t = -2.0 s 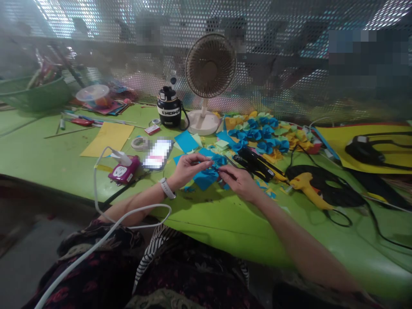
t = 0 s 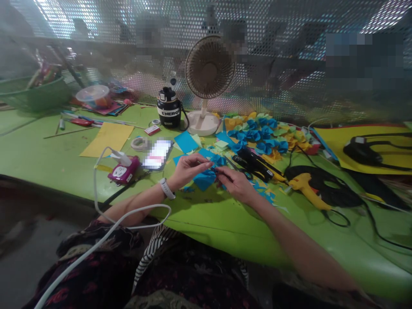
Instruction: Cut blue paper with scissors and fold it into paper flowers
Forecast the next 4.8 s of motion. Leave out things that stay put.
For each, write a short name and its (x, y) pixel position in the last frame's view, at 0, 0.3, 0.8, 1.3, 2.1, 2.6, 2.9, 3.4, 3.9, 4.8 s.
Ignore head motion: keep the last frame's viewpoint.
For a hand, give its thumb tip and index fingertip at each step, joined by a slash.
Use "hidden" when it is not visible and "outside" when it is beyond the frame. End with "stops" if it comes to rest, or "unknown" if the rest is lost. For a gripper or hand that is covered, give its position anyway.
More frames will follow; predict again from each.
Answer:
small blue paper petal piece: (214, 168) (214, 169) (215, 168) (215, 168) (203, 154) (213, 166) (215, 171) (219, 172) (216, 168) (215, 173)
dark pen-like curling tool: hidden (223, 176) (224, 175) (224, 174) (230, 172) (226, 169) (229, 172) (233, 165) hidden hidden
left hand: (219, 164)/(216, 164) (219, 164)/(214, 165) (219, 163)/(215, 164) (218, 161)/(214, 162) (209, 149)/(208, 153) (218, 162)/(215, 169) (219, 161)/(219, 170) (224, 170)/(223, 171) (219, 163)/(218, 162) (221, 169)/(218, 167)
right hand: (223, 174)/(216, 171) (221, 176)/(217, 171) (222, 173)/(220, 174) (222, 174)/(222, 172) (228, 170)/(230, 171) (226, 172)/(223, 170) (223, 173)/(225, 176) (229, 163)/(232, 166) (227, 166)/(233, 178) (225, 170)/(229, 181)

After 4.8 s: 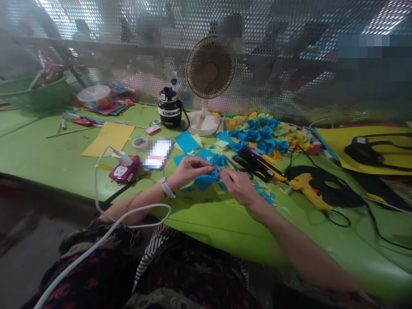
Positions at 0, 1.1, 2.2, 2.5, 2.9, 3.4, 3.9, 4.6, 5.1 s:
right hand: (225, 170)/(229, 181) (225, 170)/(222, 171) (222, 174)/(221, 169) (225, 171)/(221, 171) (222, 173)/(221, 168) (223, 174)/(219, 170) (225, 173)/(221, 173) (226, 171)/(223, 175) (225, 173)/(222, 169)

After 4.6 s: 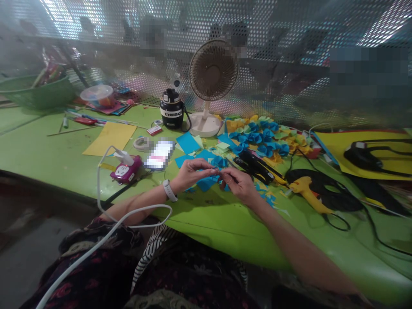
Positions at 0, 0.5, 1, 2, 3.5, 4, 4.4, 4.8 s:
dark pen-like curling tool: hidden hidden hidden (231, 174) (236, 174) (229, 179) (229, 179) (239, 165)
left hand: (224, 171)/(220, 170) (224, 171)/(221, 169) (223, 168)/(219, 167) (219, 160)/(215, 161) (224, 171)/(221, 170) (222, 176)/(224, 173) (223, 178)/(226, 166) (221, 168)/(221, 163)
right hand: (228, 173)/(224, 176) (226, 174)/(223, 171) (228, 172)/(222, 175) (227, 172)/(227, 168) (232, 172)/(231, 167) (228, 177)/(223, 172) (229, 177)/(223, 173) (240, 165)/(239, 160)

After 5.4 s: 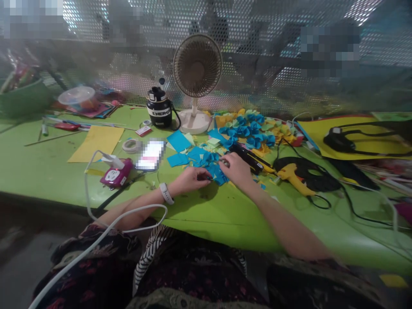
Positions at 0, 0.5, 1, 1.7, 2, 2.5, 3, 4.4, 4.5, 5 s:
yellow hot glue gun: (293, 177) (293, 177) (293, 177) (289, 172) (287, 171) (352, 161) (253, 154) (228, 168) stops
blue paper flower: (205, 157) (200, 163) (200, 163) (198, 166) (202, 168) (204, 170) (196, 162) stops
left hand: (218, 180)/(219, 178) (210, 161)/(211, 156) (212, 160)/(210, 156) (212, 158)/(206, 155) (211, 159)/(207, 157) (211, 159)/(207, 157) (209, 154)/(203, 154) (212, 160)/(206, 158) stops
right hand: (228, 160)/(227, 160) (223, 155)/(221, 157) (219, 153)/(220, 155) (289, 169)/(292, 162) (293, 180)/(301, 171) (331, 162)/(342, 157) (246, 157)/(247, 156) (226, 170)/(226, 164) stops

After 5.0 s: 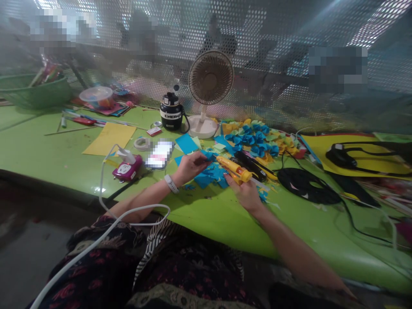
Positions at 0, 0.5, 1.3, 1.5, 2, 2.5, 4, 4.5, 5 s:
yellow hot glue gun: (236, 170) (235, 170) (238, 171) (260, 164) (278, 175) (292, 184) (296, 188) stops
blue paper flower: (210, 157) (209, 157) (208, 153) (208, 154) (210, 153) (209, 153) (218, 167) stops
left hand: (219, 162)/(212, 161) (219, 163)/(213, 161) (216, 156)/(207, 156) (216, 157)/(208, 156) (216, 158)/(208, 156) (216, 158)/(208, 156) (223, 175)/(218, 167) stops
right hand: (232, 173)/(233, 168) (232, 173)/(235, 169) (237, 171)/(241, 172) (257, 166)/(265, 163) unknown

